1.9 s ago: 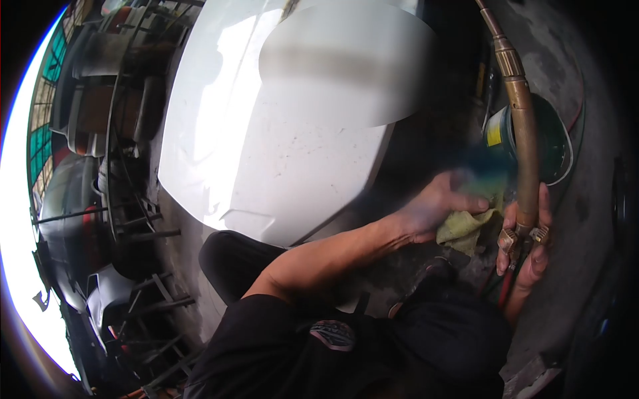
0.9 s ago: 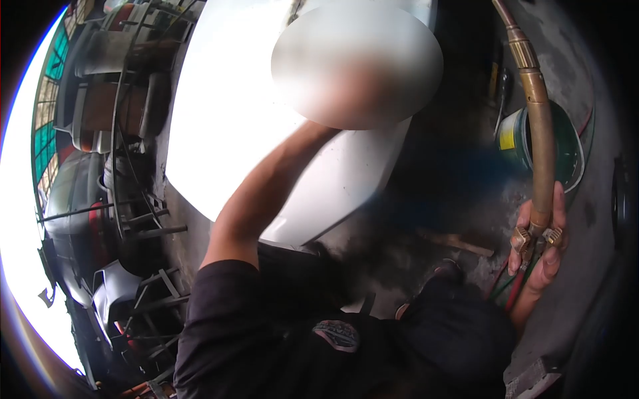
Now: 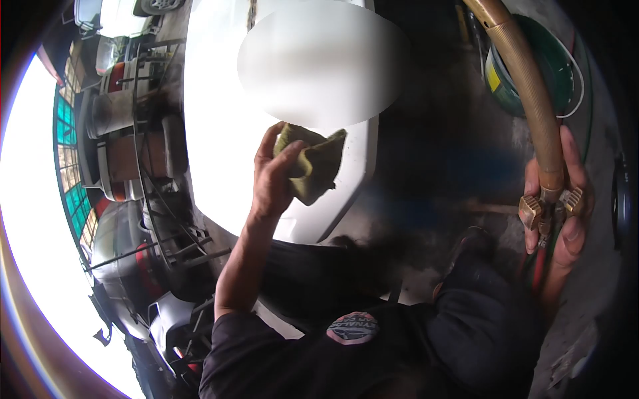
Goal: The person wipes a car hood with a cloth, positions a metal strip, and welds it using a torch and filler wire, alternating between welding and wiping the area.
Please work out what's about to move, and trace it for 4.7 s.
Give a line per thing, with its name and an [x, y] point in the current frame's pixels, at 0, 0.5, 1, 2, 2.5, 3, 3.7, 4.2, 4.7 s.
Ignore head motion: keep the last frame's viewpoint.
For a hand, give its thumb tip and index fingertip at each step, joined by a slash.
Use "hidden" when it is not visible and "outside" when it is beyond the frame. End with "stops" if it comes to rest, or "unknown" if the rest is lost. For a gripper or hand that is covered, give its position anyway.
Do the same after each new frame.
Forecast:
brass welding torch: [529, 80] [533, 84] [575, 68] [529, 74] [530, 71] [532, 67] [545, 48] [534, 41] [504, 25]
olive green cloth: [315, 163] [334, 129] hidden hidden hidden hidden hidden [517, 24] [369, 100]
left hand: [298, 144]/[298, 128] [338, 162]/[349, 146] [547, 96]/[545, 79] [546, 74]/[534, 67] [554, 65]/[535, 55] [551, 60]/[537, 56] [544, 47]/[528, 38] [534, 30]/[532, 36] [352, 130]/[359, 110]
right hand: [572, 227]/[553, 118] [581, 221]/[550, 119] [603, 226]/[590, 139] [546, 249]/[562, 219] [559, 254]/[566, 192] [576, 253]/[574, 145] [586, 257]/[582, 144] [578, 261]/[576, 143] [559, 266]/[562, 133]

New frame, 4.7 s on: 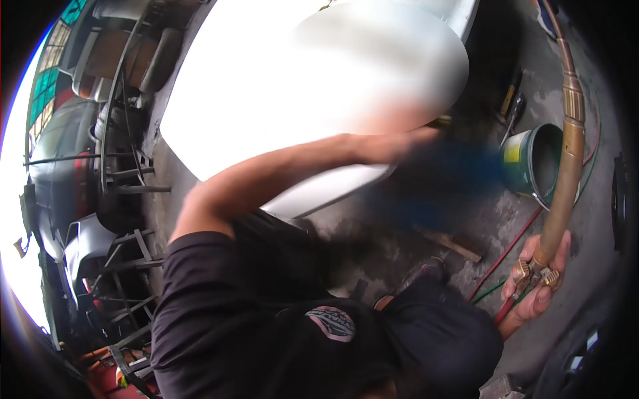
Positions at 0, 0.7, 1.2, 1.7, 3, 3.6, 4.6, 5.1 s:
brass welding torch: [572, 155] [560, 146] [549, 141] [551, 138] [549, 144] [540, 150] [548, 146] [553, 145]
olive green cloth: [441, 122] [319, 12] [320, 19] [480, 226] [481, 203] [312, 22] [419, 74] [472, 118]
left hand: [410, 135]/[429, 124] [352, 47]/[359, 37] [347, 42]/[355, 34] [460, 232]/[479, 226] [464, 205]/[487, 192] [329, 25]/[334, 27] [428, 89]/[443, 78] [449, 135]/[468, 123]
right hand: [547, 294]/[564, 223] [547, 283]/[559, 209] [543, 276]/[554, 204] [540, 288]/[555, 210] [532, 294]/[552, 215] [531, 284]/[547, 211] [533, 288]/[552, 214] [539, 289]/[555, 213]

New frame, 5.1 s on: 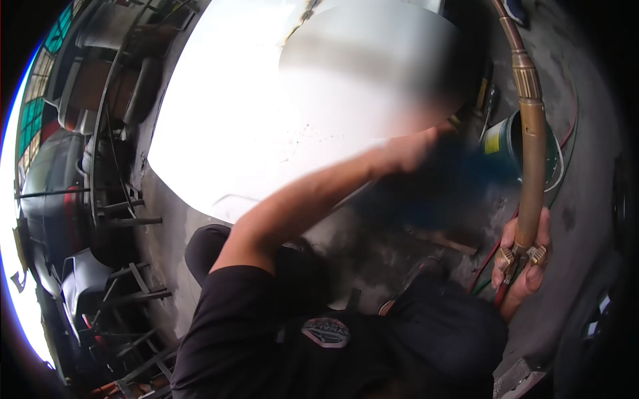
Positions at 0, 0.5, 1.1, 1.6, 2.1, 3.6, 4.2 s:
brass welding torch: [533, 135] [537, 167] [535, 160] [534, 153] [528, 148] [511, 139] [481, 99]
olive green cloth: [452, 122] [457, 210] hidden hidden [280, 95] [281, 115] [281, 115]
coiled filler wire: hidden hidden hidden hidden hidden [293, 165] [245, 148]
left hand: [431, 141]/[448, 127] [445, 217]/[454, 202] [447, 150]/[453, 131] [395, 128]/[403, 97] [289, 120]/[291, 93] [291, 97]/[295, 90] [234, 69]/[239, 67]
right hand: [538, 272]/[544, 198] [535, 269]/[537, 204] [534, 272]/[539, 208] [533, 270]/[538, 208] [533, 270]/[538, 206] [541, 263]/[528, 198] [551, 250]/[530, 172]

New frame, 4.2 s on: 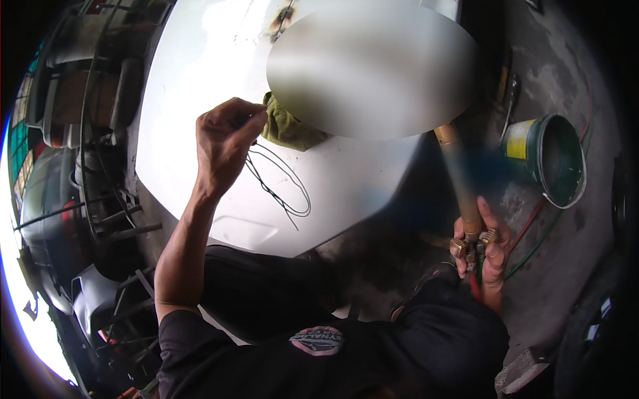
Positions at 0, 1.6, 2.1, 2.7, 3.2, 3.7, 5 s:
brass welding torch: [449, 142] hidden hidden [442, 157] [436, 144] [444, 143] [498, 200]
coiled filler wire: [280, 182] [269, 184] [269, 182] [268, 181] [267, 181] [257, 178] [304, 187]
left hand: [262, 118]/[265, 114] [254, 115]/[257, 109] [252, 115]/[257, 110] [252, 114]/[256, 109] [250, 114]/[254, 109] [237, 111]/[242, 105] [411, 187]/[415, 174]

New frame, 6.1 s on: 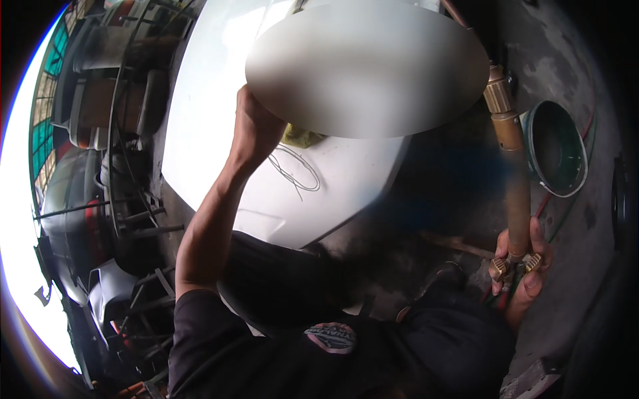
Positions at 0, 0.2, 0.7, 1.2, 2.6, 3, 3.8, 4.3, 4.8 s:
brass welding torch: [509, 138] [520, 137] [534, 142] [542, 146] [493, 131] [501, 129] [426, 139] stops
left hand: [299, 88]/[300, 80] [301, 79]/[306, 72] [304, 47]/[306, 38] [338, 48]/[340, 43] [348, 29]/[350, 18] [344, 32]/[357, 24] [329, 29]/[359, 23] [333, 29]/[359, 23] [336, 28]/[361, 26]
right hand: [531, 279]/[534, 209] [538, 277]/[539, 207] [544, 279]/[545, 210] [544, 284]/[550, 213] [526, 291]/[535, 204] [529, 286]/[539, 203] [477, 202]/[458, 167] [473, 194]/[455, 164] unknown

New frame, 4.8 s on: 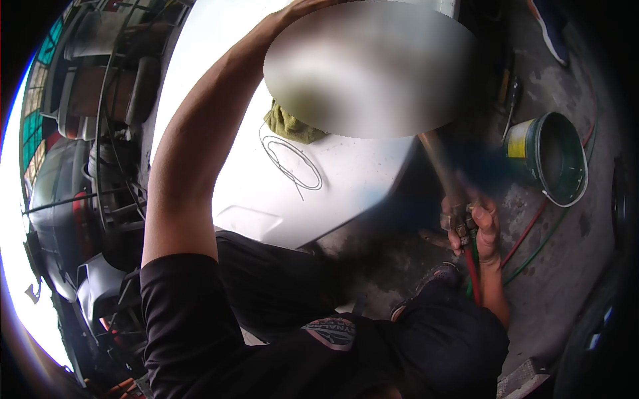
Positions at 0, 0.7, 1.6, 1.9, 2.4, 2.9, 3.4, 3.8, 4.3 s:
brass welding torch: [428, 144] [428, 144] [446, 147] [431, 144] [428, 144] [428, 144] [431, 143] [513, 200] [572, 197]
left hand: [333, 13]/[362, 12] [334, 14]/[364, 12] [336, 9]/[365, 10] [348, 7]/[369, 9] [352, 4]/[365, 5] [354, 7]/[366, 8] [355, 9]/[365, 9] [361, 5]/[368, 3] [446, 144]/[460, 132]

